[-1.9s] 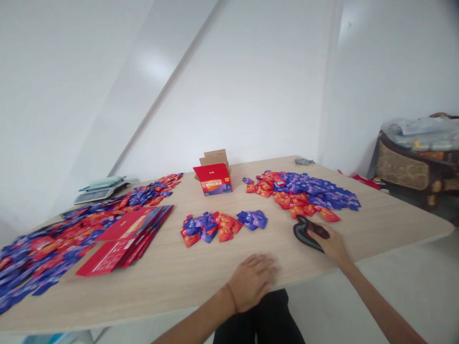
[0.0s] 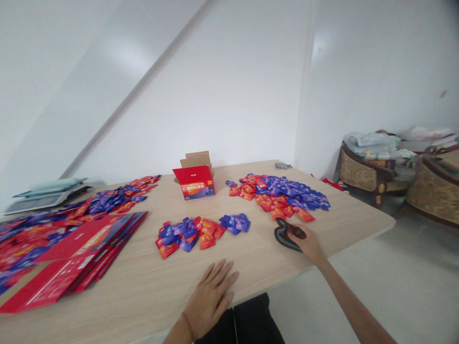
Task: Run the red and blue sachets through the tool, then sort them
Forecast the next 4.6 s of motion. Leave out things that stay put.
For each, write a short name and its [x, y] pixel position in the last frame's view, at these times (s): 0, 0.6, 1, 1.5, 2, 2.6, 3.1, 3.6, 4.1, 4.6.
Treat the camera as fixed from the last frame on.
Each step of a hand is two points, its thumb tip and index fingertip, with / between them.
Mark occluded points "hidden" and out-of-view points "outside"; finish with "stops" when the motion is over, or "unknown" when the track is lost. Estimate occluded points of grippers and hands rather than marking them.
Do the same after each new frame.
left hand: [230, 295]/[239, 273] [230, 293]/[241, 272] [229, 292]/[239, 271] [229, 291]/[240, 271] [229, 291]/[240, 271] [229, 289]/[240, 270] [231, 288]/[241, 269] [231, 289]/[242, 271] [231, 288]/[242, 270] [248, 256]/[256, 246]

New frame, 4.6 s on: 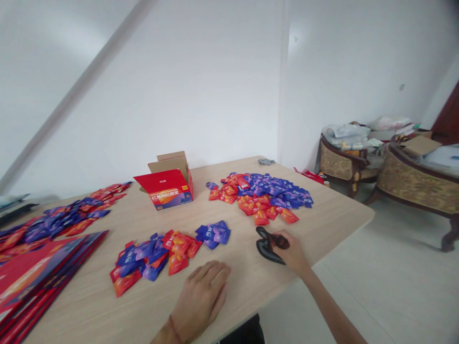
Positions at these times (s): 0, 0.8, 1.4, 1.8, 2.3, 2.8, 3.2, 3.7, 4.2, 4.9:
black and brown handheld tool: [270, 245] [269, 242] [271, 247] [272, 247] [272, 246] [228, 269] [192, 324] [184, 317] [210, 271] [211, 274]
blue sachet: hidden hidden [239, 238] [224, 295] [208, 297] [197, 314] [198, 298] [194, 337] [197, 320] [200, 324]
left hand: [222, 286]/[233, 269] [280, 207]/[279, 203] [227, 231]/[235, 230] [216, 281]/[222, 278] outside/[228, 333] outside outside outside outside outside
right hand: [272, 245]/[271, 239] [273, 244]/[270, 238] [273, 245]/[272, 239] [273, 246]/[274, 239] [272, 245]/[274, 237] [231, 271]/[226, 258] [204, 323]/[191, 319] [196, 316]/[181, 311] [218, 268]/[210, 265] [211, 275]/[208, 264]

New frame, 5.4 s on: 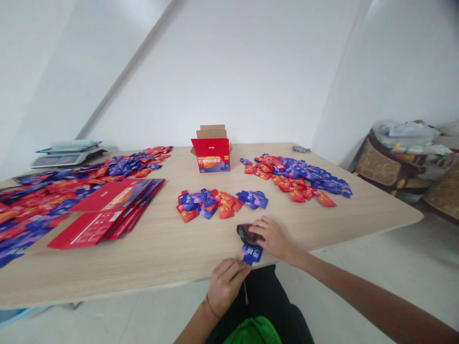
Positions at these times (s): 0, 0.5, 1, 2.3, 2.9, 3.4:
black and brown handheld tool: [248, 235] [248, 242] [263, 218] [319, 213] stops
blue sachet: [252, 252] [251, 257] [255, 246] [268, 254] hidden hidden
left hand: [246, 273]/[252, 270] [246, 273]/[253, 269] [246, 273]/[253, 271] [257, 270]/[263, 236] [234, 197]/[248, 184] [235, 187]/[244, 182]
right hand: [257, 239]/[248, 233] [254, 243]/[247, 237] [269, 218]/[264, 214] [322, 212]/[320, 206] stops

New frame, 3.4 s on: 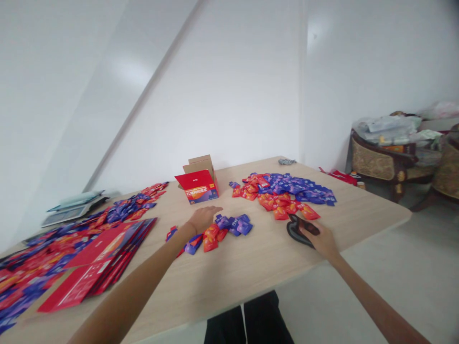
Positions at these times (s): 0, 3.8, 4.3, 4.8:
blue sachet: hidden [273, 184] [260, 245] [264, 252]
left hand: [212, 218]/[223, 211] [269, 181]/[265, 178] [265, 221]/[264, 219] [266, 247]/[269, 246]
right hand: [302, 228]/[302, 223] [310, 233]/[301, 218] stops

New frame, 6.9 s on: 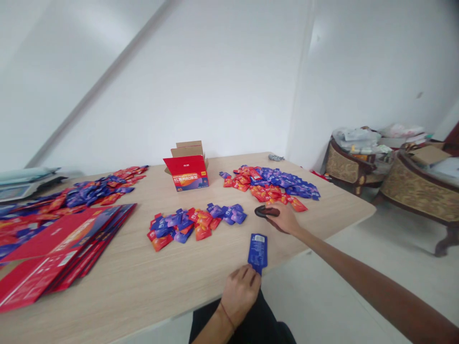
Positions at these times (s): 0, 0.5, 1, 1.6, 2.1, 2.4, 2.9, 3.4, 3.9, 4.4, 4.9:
black and brown handheld tool: [268, 213] [274, 218] [245, 260] [244, 260] [261, 230] [288, 219] [290, 221] stops
blue sachet: [257, 252] [252, 252] [255, 241] [254, 246] [253, 252] [255, 252] [257, 247] hidden hidden hidden hidden
left hand: [259, 280]/[261, 280] [243, 272]/[246, 271] [246, 286]/[253, 277] [246, 287]/[252, 278] [246, 287]/[253, 276] [254, 282]/[256, 270] [258, 259]/[251, 245] [229, 232]/[234, 214] [239, 239]/[248, 221] [251, 291]/[264, 274] [250, 291]/[263, 274]
right hand: [268, 216]/[266, 209] [273, 223]/[271, 212] [253, 270]/[242, 260] [254, 264]/[242, 258] [267, 231]/[260, 227] [286, 216]/[285, 211] [288, 218]/[288, 212] stops

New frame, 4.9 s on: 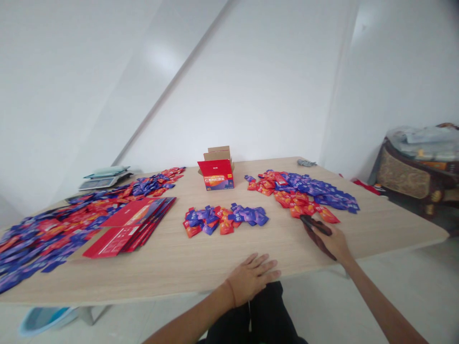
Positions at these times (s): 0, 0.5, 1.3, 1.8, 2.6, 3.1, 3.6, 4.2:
black and brown handheld tool: [316, 232] [322, 231] [325, 228] [324, 229] [324, 231] [323, 232] [289, 230] [278, 229]
left hand: [267, 287]/[281, 275] [262, 280]/[282, 272] [338, 196]/[336, 191] [327, 179]/[330, 178] [281, 235]/[280, 236] [283, 274]/[282, 262] [269, 282]/[274, 270] [267, 279]/[272, 271]
right hand: [314, 228]/[315, 222] [326, 235]/[319, 223] [329, 235]/[320, 219] [327, 233]/[320, 220] [326, 232]/[322, 223] [324, 234]/[321, 222] [292, 236]/[286, 223] [283, 230]/[278, 226]

